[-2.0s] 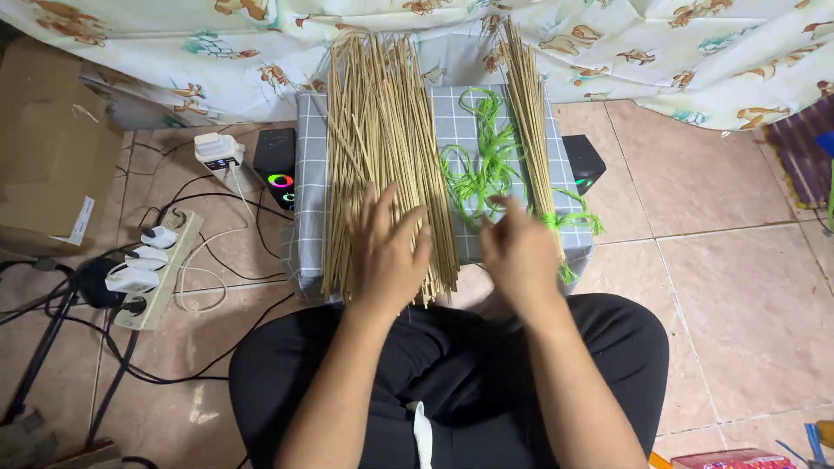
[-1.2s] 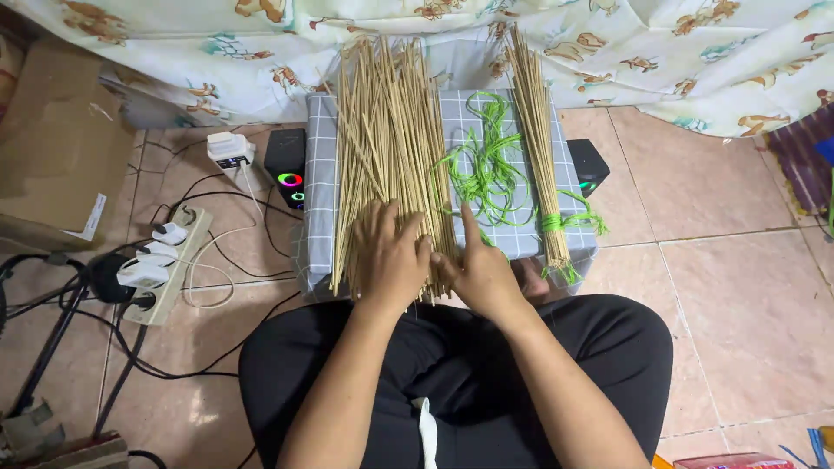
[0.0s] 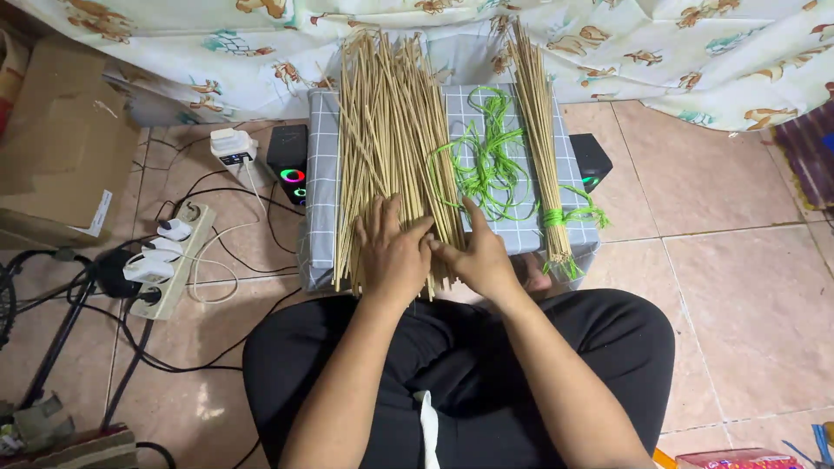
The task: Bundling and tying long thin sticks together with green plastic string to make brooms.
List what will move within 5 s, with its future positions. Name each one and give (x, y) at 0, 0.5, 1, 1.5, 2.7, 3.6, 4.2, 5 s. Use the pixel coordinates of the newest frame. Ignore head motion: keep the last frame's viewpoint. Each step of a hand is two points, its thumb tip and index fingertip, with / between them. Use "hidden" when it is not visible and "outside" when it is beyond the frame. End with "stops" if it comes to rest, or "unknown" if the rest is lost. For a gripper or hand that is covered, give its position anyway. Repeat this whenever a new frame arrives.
bundle of long thin sticks: (434, 169) (438, 161) (444, 163) (480, 177) (421, 170) (524, 96) (649, 140) (619, 137)
left hand: (428, 238)/(429, 226) (428, 238)/(427, 226) (425, 248)/(428, 227) (430, 241)/(425, 225) (459, 216)/(461, 229) (480, 217)/(475, 208) (488, 267)/(495, 252) (275, 221)/(278, 223)
right hand: (431, 250)/(464, 200) (458, 251)/(473, 199) (459, 247)/(484, 193) (508, 267)/(518, 214) (470, 269)/(478, 253) (458, 173)/(459, 158) (469, 227)/(468, 225) (526, 198)/(515, 226)

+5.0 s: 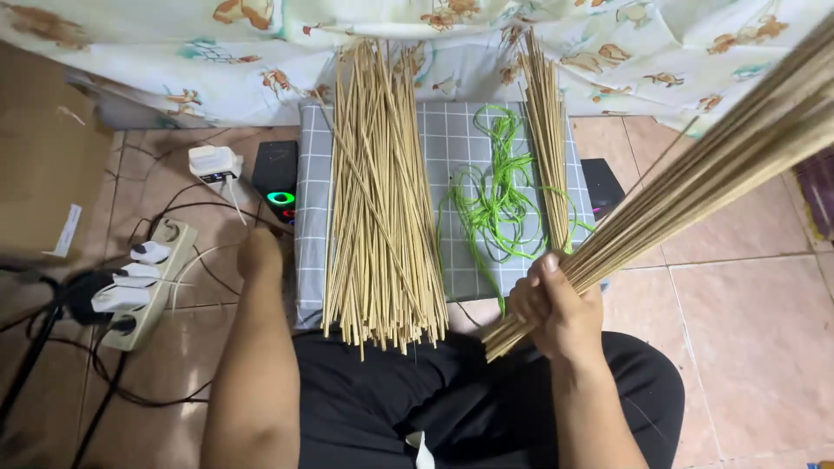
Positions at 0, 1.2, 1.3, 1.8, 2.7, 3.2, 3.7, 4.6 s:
bundle of long thin sticks: (665, 202) (610, 159) (613, 161) (542, 170) (538, 175) (532, 184) (528, 187) (491, 205)
small handful of thin sticks: hidden hidden hidden hidden (375, 195) (374, 200) (404, 201) (435, 207)
left hand: (268, 238)/(271, 239) (272, 220)/(272, 228) (268, 217)/(270, 226) (264, 200)/(257, 202) (375, 214)/(367, 217) (378, 217)/(376, 218) (412, 227)/(415, 229) (432, 251)/(446, 276)
right hand: (550, 258)/(535, 285) (498, 260)/(487, 288) (498, 261)/(488, 288) (487, 265)/(475, 278) (488, 270)/(476, 286) (487, 274)/(475, 288) (483, 274)/(470, 286) (471, 282)/(466, 313)

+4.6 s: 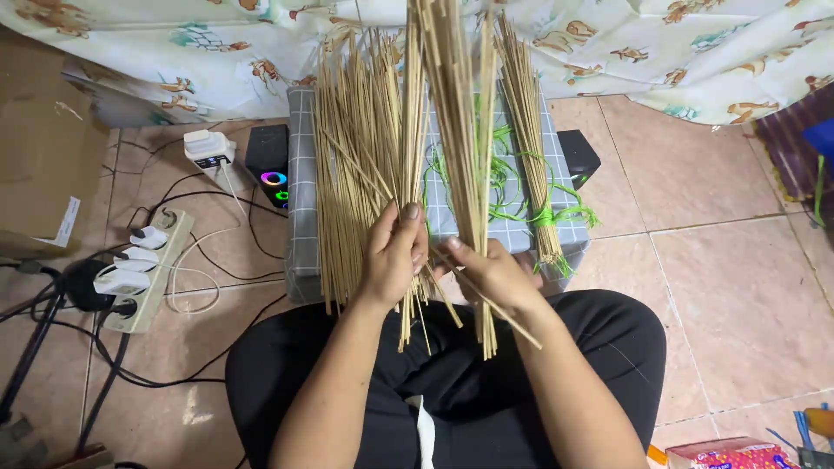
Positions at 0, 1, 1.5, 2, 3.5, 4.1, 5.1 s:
bundle of long thin sticks: (465, 163) (524, 151) (474, 162) (620, 122) (517, 112) (474, 113) (612, 101)
small handful of thin sticks: (412, 163) (309, 160) (367, 173) (334, 121) hidden hidden hidden
left hand: (411, 204)/(427, 228) (342, 207)/(358, 203) (392, 201)/(408, 197) (389, 182)/(413, 187) (504, 203)/(487, 178) (519, 158)/(492, 175) (254, 150)/(250, 154)
right hand: (451, 235)/(449, 266) (467, 246)/(467, 261) (430, 269)/(432, 278) (508, 207)/(491, 219) (466, 213)/(454, 194) (437, 229)/(436, 212) (470, 196)/(480, 211)

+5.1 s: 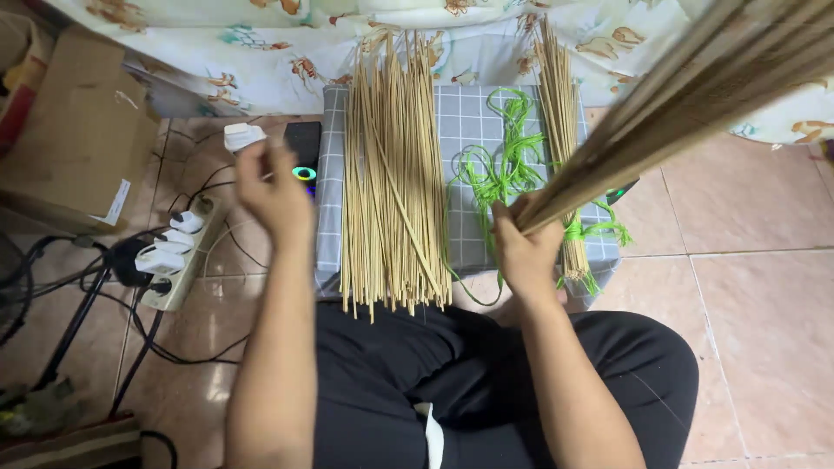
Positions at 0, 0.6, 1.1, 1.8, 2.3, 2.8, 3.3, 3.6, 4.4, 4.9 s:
bundle of long thin sticks: (658, 117) (647, 165) (641, 163) (621, 117) (608, 92) (305, 20) (405, 46) (403, 62) (396, 91) (355, 103)
single thin stick: hidden hidden hidden (702, 234) (702, 234) (702, 234) (706, 248) (692, 286) (768, 106) (596, 106)
left hand: (289, 149)/(285, 153) (298, 208)/(300, 212) (299, 206)/(295, 207) (293, 205)/(294, 205) (275, 164)/(267, 165) (493, 135)/(491, 131) (515, 163)/(511, 163) (504, 165)/(503, 179) (466, 158)/(468, 172) (435, 162)/(444, 177)
right hand: (497, 207)/(507, 223) (511, 199)/(521, 206) (503, 205)/(516, 211) (481, 212)/(486, 226) (481, 220)/(488, 231) (594, 266)/(605, 199) (656, 247)/(657, 240) (669, 267)/(675, 268) (692, 146)/(711, 134) (500, 190)/(494, 183)

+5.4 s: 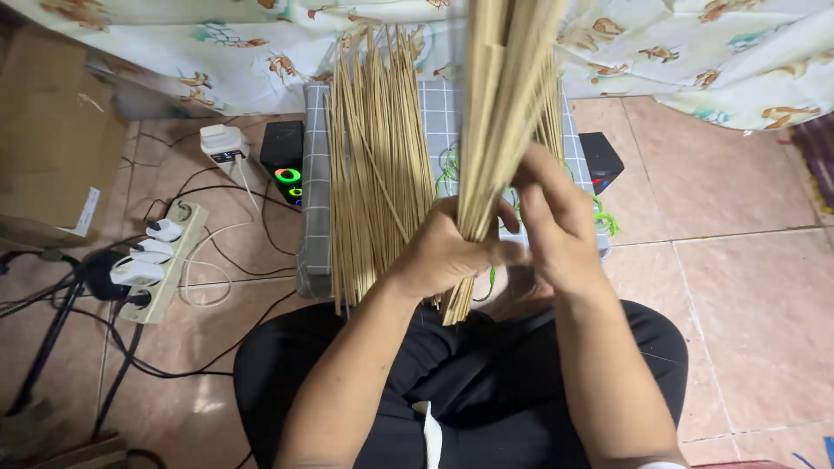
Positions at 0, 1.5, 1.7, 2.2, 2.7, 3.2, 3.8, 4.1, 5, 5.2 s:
bundle of long thin sticks: (495, 130) (621, 141) (640, 148) (619, 125) (594, 125) (579, 126) (644, 135) (632, 133) (647, 147) (617, 133)
left hand: (520, 245)/(510, 241) (494, 254)/(486, 265) (451, 269)/(447, 230) (387, 214)/(385, 221) (374, 206)/(364, 201) (356, 205)/(368, 217) (456, 196)/(475, 193) (458, 205)/(473, 190) (486, 260)/(490, 238) (486, 266)/(491, 246)
right hand: (519, 204)/(499, 146) (460, 235)/(467, 203) (511, 198)/(517, 188) (497, 205)/(500, 189) (491, 208)/(493, 189) (482, 207)/(481, 191) (480, 185)/(471, 178) (469, 192)/(468, 181) (534, 195)/(566, 125) (526, 212)/(537, 155)

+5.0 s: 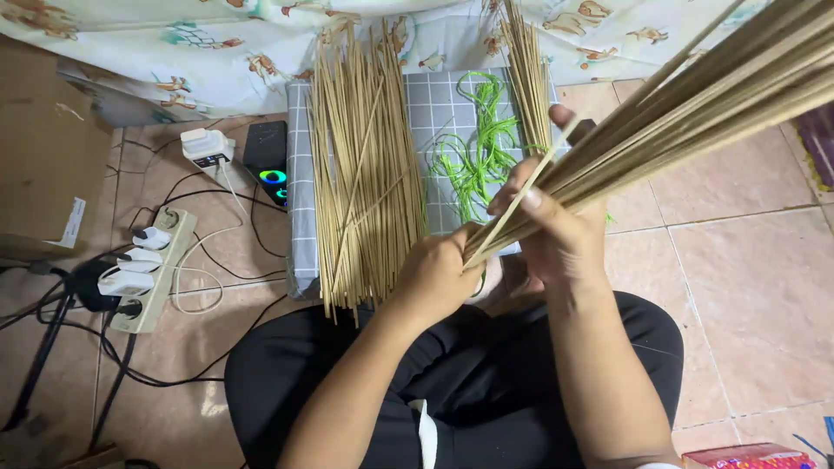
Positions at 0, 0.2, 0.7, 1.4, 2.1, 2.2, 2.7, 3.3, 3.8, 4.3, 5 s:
bundle of long thin sticks: (645, 137) (612, 123) (627, 117) (577, 127) (390, 138) (385, 141) (453, 131) (343, 106) (289, 112) (310, 91) (242, 135)
green plastic string: hidden hidden hidden hidden (508, 174) (511, 176) (497, 197) (462, 201) (517, 122) hidden hidden
left hand: (480, 259)/(484, 236) (481, 265)/(485, 244) (507, 285)/(489, 241) (496, 284)/(489, 273) (444, 225)/(448, 223) (442, 225)/(446, 221) (483, 210)/(483, 217) (419, 175)/(427, 191) (381, 155)/(396, 163) (453, 181)/(447, 186) (439, 231)/(434, 233)
right hand: (526, 194)/(559, 116) (518, 213)/(528, 150) (512, 194)/(523, 166) (478, 208)/(497, 179) (545, 212)/(538, 182) (539, 229)/(530, 206) (507, 211)/(504, 207) (504, 219)/(516, 145) (525, 187)/(524, 178) (428, 272)/(422, 264) (459, 261)/(478, 258)

